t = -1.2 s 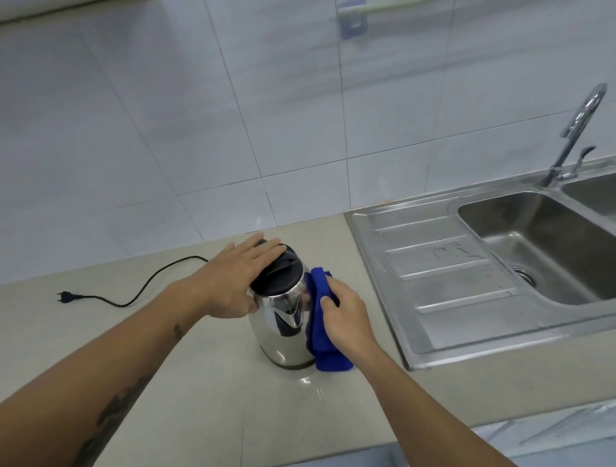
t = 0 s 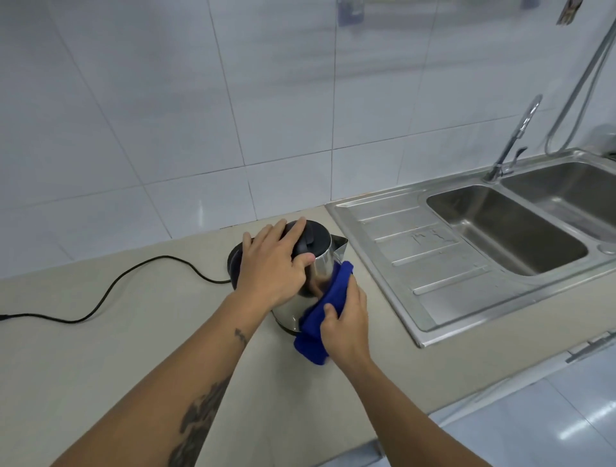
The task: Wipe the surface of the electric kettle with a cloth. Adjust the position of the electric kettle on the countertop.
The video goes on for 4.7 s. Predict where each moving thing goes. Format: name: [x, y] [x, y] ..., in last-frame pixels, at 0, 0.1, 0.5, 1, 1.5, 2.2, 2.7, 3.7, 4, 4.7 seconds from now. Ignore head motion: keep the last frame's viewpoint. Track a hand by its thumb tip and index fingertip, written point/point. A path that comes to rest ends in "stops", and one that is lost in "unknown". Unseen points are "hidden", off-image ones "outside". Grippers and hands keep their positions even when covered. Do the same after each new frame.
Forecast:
stainless steel electric kettle with black lid and handle: [303, 279] [302, 278] [307, 273] [316, 270] [323, 270] [305, 272] [297, 271] [246, 223] [246, 222] [248, 231]
blue cloth: [322, 314] [324, 302] [339, 301] [412, 294] [423, 295] [427, 277] stops
left hand: [307, 248]/[300, 213] [307, 246]/[300, 212] [308, 256]/[296, 214] [315, 254]/[294, 223] [305, 252]/[293, 217] [256, 310]/[249, 285] [251, 296]/[235, 264] [199, 258]/[187, 222] [200, 254]/[188, 224] [199, 258]/[185, 228]
right hand: [325, 307]/[345, 273] [322, 303]/[341, 265] [347, 299]/[339, 270] [407, 286]/[410, 263] [399, 301]/[405, 275] [325, 283]/[325, 246] [314, 278]/[318, 242] [263, 218]/[263, 209] [261, 218]/[262, 208] [268, 225]/[278, 208]

